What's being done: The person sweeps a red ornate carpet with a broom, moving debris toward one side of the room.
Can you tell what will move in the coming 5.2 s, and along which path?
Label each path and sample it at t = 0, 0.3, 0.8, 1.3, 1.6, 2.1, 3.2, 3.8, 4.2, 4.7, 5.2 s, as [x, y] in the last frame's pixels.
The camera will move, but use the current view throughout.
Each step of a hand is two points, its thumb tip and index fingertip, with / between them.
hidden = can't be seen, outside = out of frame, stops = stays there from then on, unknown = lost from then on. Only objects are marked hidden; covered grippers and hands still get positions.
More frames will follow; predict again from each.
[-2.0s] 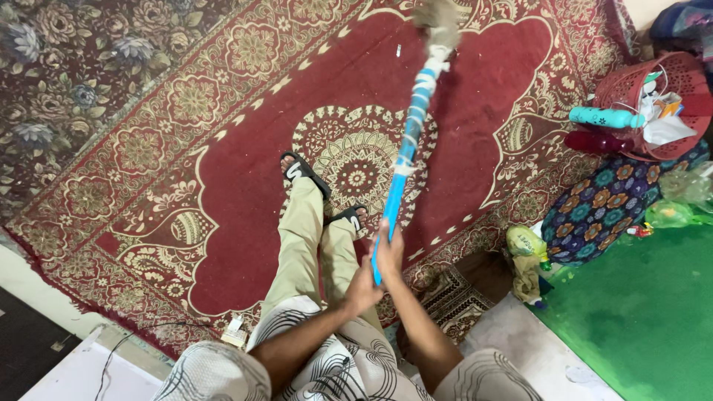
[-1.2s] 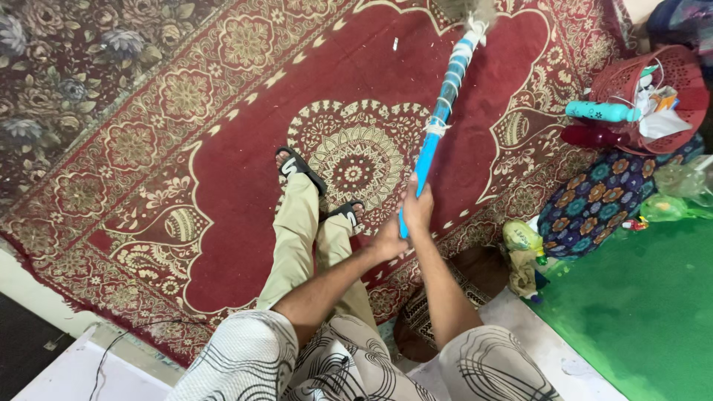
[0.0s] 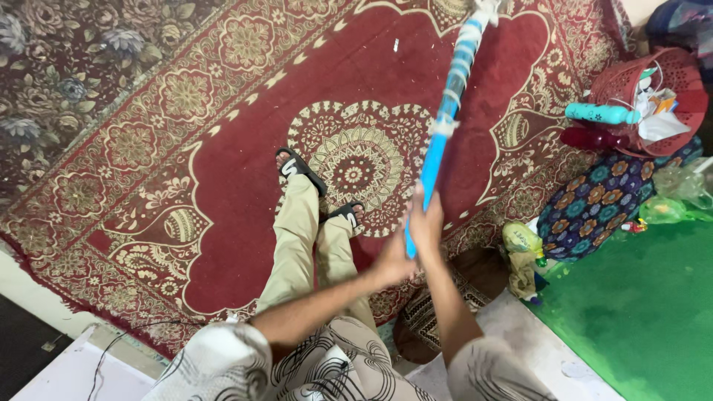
blue-handled grass broom: [448, 111] [394, 162] [431, 124] [428, 133] [391, 131] [433, 154] [409, 114] [429, 159] [392, 112] [438, 87] [470, 121]
left hand: [419, 259]/[412, 215] [417, 330]/[402, 293] [408, 251]/[411, 227] [396, 287]/[391, 255] [389, 273]/[378, 253] [379, 288]/[382, 275] [391, 221]/[391, 219] [353, 264]/[350, 262] [354, 256]/[342, 218] [365, 196]/[371, 178] [303, 232]/[310, 209]
right hand: [419, 186]/[413, 196] [393, 258]/[391, 268] [408, 188]/[403, 200] [397, 221]/[394, 228] [379, 214]/[378, 223] [391, 229]/[386, 239] [378, 169]/[381, 176] [369, 210]/[372, 221] [351, 200]/[360, 197] [380, 146]/[384, 150] [375, 164]/[372, 171]

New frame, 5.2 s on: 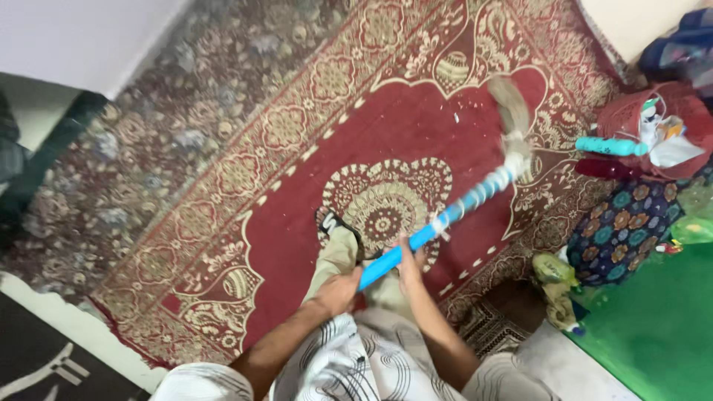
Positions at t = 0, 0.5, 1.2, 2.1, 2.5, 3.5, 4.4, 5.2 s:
blue-handled grass broom: [477, 196] [462, 226] [494, 190] [421, 124] [370, 122] [457, 34] [420, 243] [425, 174]
left hand: [351, 297]/[355, 278] [391, 236]/[370, 214] [450, 124]/[441, 110] outside [383, 11]/[384, 14] outside [373, 164]/[371, 158] [340, 203]/[336, 196]
right hand: [403, 236]/[401, 240] [434, 203]/[429, 211] [472, 163]/[467, 164] [420, 88]/[419, 74] [373, 95]/[376, 79] outside [394, 208]/[386, 199] [373, 173]/[366, 178]

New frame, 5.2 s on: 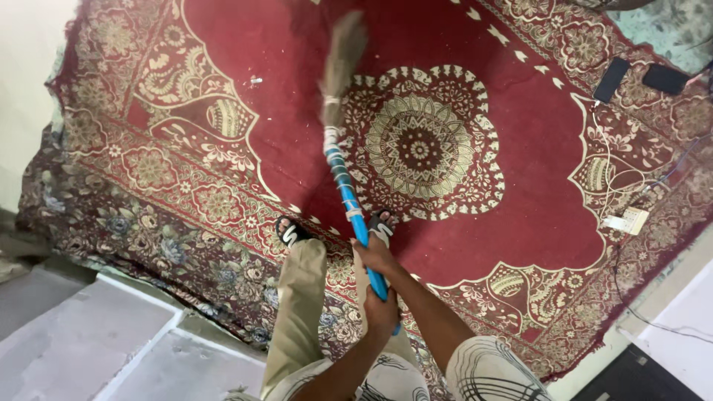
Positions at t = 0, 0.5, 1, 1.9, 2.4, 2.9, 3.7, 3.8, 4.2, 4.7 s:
blue-handled grass broom: [340, 173] [455, 136] [412, 157] [432, 150] [424, 139] [337, 159] [468, 119] [472, 120] [397, 93] [338, 117]
left hand: [394, 286]/[387, 289] [409, 288]/[402, 274] [411, 267]/[407, 267] [406, 311]/[396, 296] [414, 243]/[409, 238] [423, 247]/[403, 241] [431, 273]/[421, 244] [431, 253]/[428, 233] [417, 205]/[409, 195] [390, 237]/[377, 227]
right hand: [354, 241]/[362, 242] [415, 223]/[416, 231] [395, 216]/[399, 223] [400, 245]/[404, 251] [405, 194]/[426, 178] [372, 221]/[379, 189] [424, 220]/[453, 199] [430, 194]/[452, 176] [394, 160]/[411, 136] [349, 190]/[364, 158]

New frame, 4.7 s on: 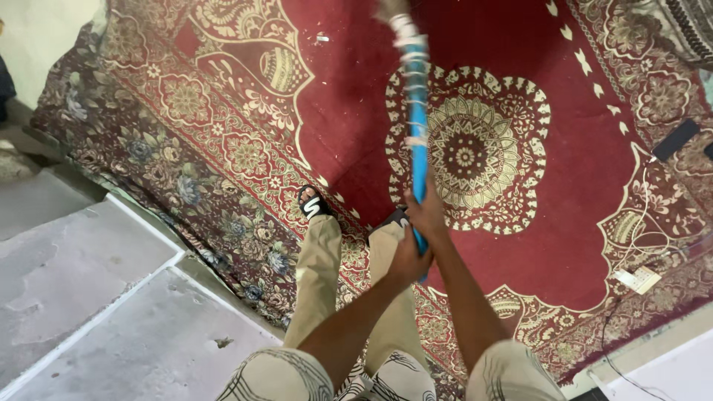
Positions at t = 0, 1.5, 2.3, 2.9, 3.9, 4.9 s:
blue-handled grass broom: [417, 109] [385, 126] [376, 166] [287, 119] [321, 254] [127, 91]
left hand: [433, 245]/[420, 231] [396, 279]/[380, 255] [357, 283]/[353, 273] [308, 269]/[296, 242] [240, 333]/[245, 320] [111, 238]/[115, 214]
right hand: [407, 188]/[432, 160] [369, 224]/[393, 194] [355, 236]/[380, 215] [283, 218]/[311, 185] [270, 278]/[304, 273] [106, 183]/[138, 155]

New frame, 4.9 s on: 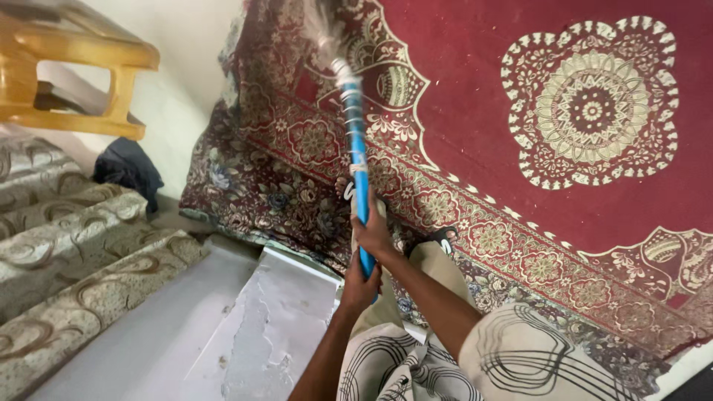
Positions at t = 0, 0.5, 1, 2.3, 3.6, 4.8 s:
blue-handled grass broom: [355, 131] [503, 178] [411, 165] [518, 159] [465, 181] [447, 201]
left hand: [377, 266]/[364, 246] [425, 298]/[423, 268] [398, 281]/[393, 263] [447, 249]/[444, 221] [402, 299]/[400, 267] [379, 351]/[375, 317]
right hand: [352, 219]/[372, 186] [436, 244]/[469, 231] [385, 233]/[408, 211] [465, 198]/[474, 195] [412, 247]/[438, 237] [388, 284]/[405, 269]

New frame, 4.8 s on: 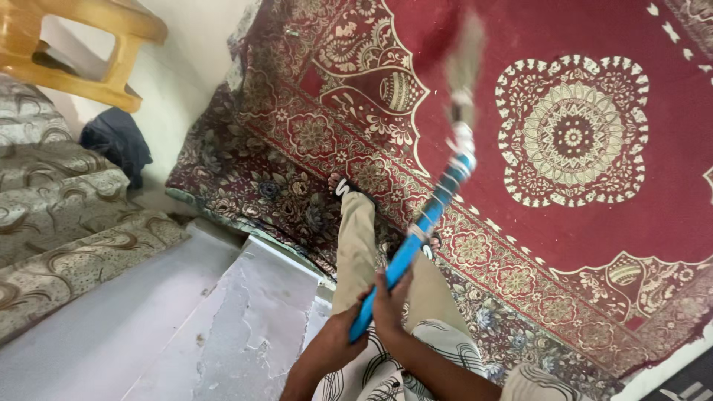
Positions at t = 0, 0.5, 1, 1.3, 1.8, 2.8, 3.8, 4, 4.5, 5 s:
blue-handled grass broom: [442, 195] [397, 207] [309, 153] [362, 144] [508, 194] [418, 141] [418, 236] [453, 225] [547, 208] [469, 199]
left hand: [366, 332]/[365, 299] [380, 320]/[369, 287] [354, 286]/[331, 266] [378, 300]/[357, 275] [426, 269]/[430, 240] [405, 283]/[385, 257] [468, 384]/[458, 370] [462, 370]/[449, 352] [473, 305]/[466, 278] [456, 300]/[442, 287]
right hand: [378, 271]/[395, 259] [369, 271]/[380, 254] [315, 240]/[329, 207] [352, 244]/[366, 213] [448, 224]/[448, 229] [390, 216]/[397, 214] [401, 237]/[408, 222] [446, 240]/[451, 221] [472, 263]/[477, 261] [437, 265]/[464, 247]

